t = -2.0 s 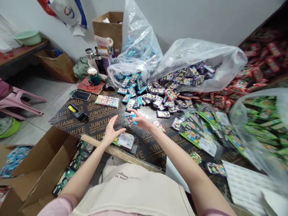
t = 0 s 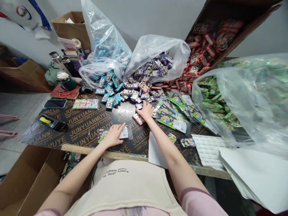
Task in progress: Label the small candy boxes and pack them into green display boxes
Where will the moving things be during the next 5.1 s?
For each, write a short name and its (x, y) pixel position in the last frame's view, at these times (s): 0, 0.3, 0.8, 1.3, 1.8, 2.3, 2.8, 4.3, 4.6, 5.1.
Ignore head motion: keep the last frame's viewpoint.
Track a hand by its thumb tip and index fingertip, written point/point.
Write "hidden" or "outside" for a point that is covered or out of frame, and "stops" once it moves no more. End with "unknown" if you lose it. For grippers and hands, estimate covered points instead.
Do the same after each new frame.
green printed display pouch: (113, 134) (111, 134) (113, 134) (112, 133) (112, 134) (113, 133) (115, 135) (112, 133) (115, 130) (118, 129)
small purple candy box: (141, 107) (125, 124) (135, 126) (132, 130) (136, 130) (131, 135) (133, 136) hidden hidden hidden
small red candy box: (138, 119) (138, 119) (138, 119) (138, 119) (138, 119) (138, 119) (138, 119) (130, 128) (138, 126) (130, 128)
left hand: (122, 140)/(125, 123) (130, 126)/(130, 122) (129, 137)/(126, 121) (120, 139)/(122, 119) (119, 140)/(122, 120) (120, 140)/(124, 120) (121, 143)/(125, 123) (133, 124)/(131, 126) (128, 135)/(125, 118) (123, 136)/(121, 116)
right hand: (138, 108)/(144, 100) (127, 128)/(122, 115) (134, 134)/(134, 119) (130, 141)/(131, 123) (139, 136)/(133, 123) (132, 141)/(126, 127) (133, 143)/(128, 127) (131, 139)/(135, 119) (136, 132)/(136, 119) (131, 138)/(135, 118)

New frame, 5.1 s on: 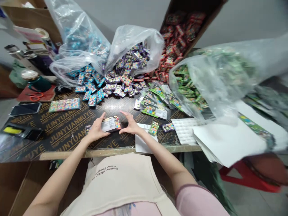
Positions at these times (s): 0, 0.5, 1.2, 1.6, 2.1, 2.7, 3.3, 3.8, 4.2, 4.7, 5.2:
green printed display pouch: (104, 125) (106, 129) (106, 129) (106, 128) (102, 130) (102, 130) (105, 129) (108, 128) (114, 130) (118, 133) (118, 134)
small green candy box: hidden hidden hidden (138, 109) (121, 116) (117, 126) (125, 123) (122, 125) hidden hidden hidden
small green candy box: hidden hidden hidden (149, 104) (137, 114) (135, 116) stops
left hand: (110, 132)/(106, 112) (113, 132)/(114, 118) (113, 132)/(115, 120) (119, 124)/(115, 112) (120, 117)/(123, 117) (117, 121)/(114, 122) (112, 135)/(112, 115) (112, 135)/(110, 113) (114, 121)/(111, 115) (113, 118)/(113, 116) (116, 117)/(116, 117)
right hand: (118, 131)/(119, 112) (175, 96)/(181, 90) (184, 95)/(184, 89) (143, 108)/(144, 101) (128, 121)/(137, 99) (120, 133)/(121, 126) (124, 129)/(125, 117) (123, 135)/(121, 118) (124, 110)/(125, 106) (123, 116)/(126, 110) (122, 116)/(123, 116)

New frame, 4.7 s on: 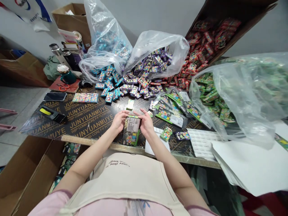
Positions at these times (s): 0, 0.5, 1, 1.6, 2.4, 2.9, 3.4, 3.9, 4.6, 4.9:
green printed display pouch: (132, 130) (131, 131) (134, 132) (134, 132) (133, 133) (119, 127) (111, 128) (112, 127) (127, 132) (126, 131)
small white label sheet: (158, 142) (158, 142) (158, 143) (158, 143) (159, 142) (155, 142) (153, 141) (150, 139) stops
left hand: (128, 115)/(128, 114) (131, 116)/(131, 115) (133, 119)/(137, 119) (134, 120)/(137, 119) (135, 120)/(133, 120) (117, 122)/(119, 115) (120, 133)/(128, 126) (122, 131)/(128, 123) (129, 119)/(131, 118) (128, 118)/(130, 116)
right hand: (138, 116)/(141, 111) (137, 115)/(137, 115) (156, 123)/(156, 122) (158, 130)/(157, 131) (133, 118)/(137, 118) (161, 126)/(161, 126) (160, 129)/(159, 131) (164, 126)/(162, 127) (133, 111)/(132, 104) (132, 116)/(134, 101)

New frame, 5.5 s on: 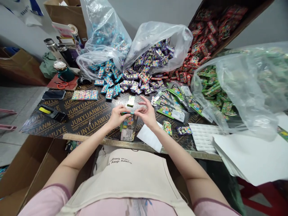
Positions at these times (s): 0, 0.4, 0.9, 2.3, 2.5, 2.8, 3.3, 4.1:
green printed display pouch: (129, 127) (128, 127) (128, 127) (90, 94) (89, 93) (89, 93) (84, 93) (84, 93)
green printed display pouch: hidden hidden hidden (173, 111) (173, 111) (172, 111) (172, 98) (125, 127)
left hand: (130, 114)/(131, 113) (128, 115)/(131, 114) (128, 115)/(128, 114) (95, 100)/(92, 90) (93, 99)/(92, 87) (89, 98)/(90, 88) (137, 114)/(135, 101) (133, 128)/(136, 118)
right hand: (133, 112)/(140, 96) (137, 105)/(143, 90) (130, 112)/(127, 96) (166, 126)/(172, 121) (164, 130)/(173, 122) (170, 119)/(175, 108) (174, 108)/(173, 102) (131, 126)/(128, 117)

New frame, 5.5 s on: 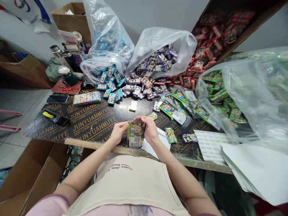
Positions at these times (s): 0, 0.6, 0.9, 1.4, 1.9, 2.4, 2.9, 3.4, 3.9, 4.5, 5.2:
green printed display pouch: (136, 133) (137, 137) (137, 138) (112, 126) (110, 126) (109, 127) (113, 127) (116, 126) (116, 127) (116, 126) (120, 127)
small blue candy box: hidden hidden hidden (120, 96) (111, 124) (131, 122) (130, 128) hidden hidden hidden hidden
small purple candy box: hidden hidden hidden hidden hidden hidden hidden (142, 97) (128, 113) (136, 126) hidden
left hand: (131, 123)/(133, 124) (136, 126)/(135, 124) (137, 133)/(137, 131) (98, 122)/(97, 122) (114, 130)/(116, 123) (121, 139)/(123, 118) (120, 136)/(122, 116) (123, 135)/(126, 116) (128, 111)/(131, 115) (124, 135)/(127, 115) (128, 136)/(131, 119)
right hand: (142, 117)/(138, 119) (142, 124)/(141, 123) (145, 132)/(142, 128) (113, 107)/(115, 92) (124, 124)/(109, 116) (130, 129)/(131, 114) (129, 137)/(130, 119) (133, 102)/(137, 91) (129, 119)/(134, 100) (134, 133)/(134, 118) (146, 85)/(151, 77)

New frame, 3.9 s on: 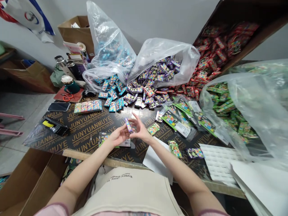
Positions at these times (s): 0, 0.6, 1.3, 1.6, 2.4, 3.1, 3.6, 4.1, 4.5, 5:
green printed display pouch: (115, 140) (116, 139) (120, 140) (120, 139) (121, 139) (118, 140) stops
small green candy box: (135, 114) (135, 114) (135, 114) (135, 114) (135, 114) (135, 120) (142, 142) (140, 134) (142, 141) (135, 141)
small purple candy box: (129, 126) (137, 138) hidden hidden hidden hidden hidden hidden hidden hidden
small red candy box: (149, 91) (149, 91) (148, 90) (133, 112) (136, 140) hidden hidden hidden hidden hidden
left hand: (128, 124)/(132, 127) (124, 147)/(127, 127) (128, 149)/(132, 130) (127, 124)/(127, 122) (126, 148)/(129, 127) (131, 151)/(135, 142) (143, 144)/(139, 140) (138, 137)/(135, 132) (132, 150)/(134, 140) (129, 148)/(131, 129)
right hand: (130, 133)/(134, 111) (135, 146)/(135, 130) (147, 95)/(152, 87) (134, 115)/(135, 103) (134, 151)/(134, 130) (137, 124)/(136, 109) (142, 131)/(132, 133) (140, 143)/(140, 127) (143, 148)/(141, 134) (135, 147)/(130, 133)

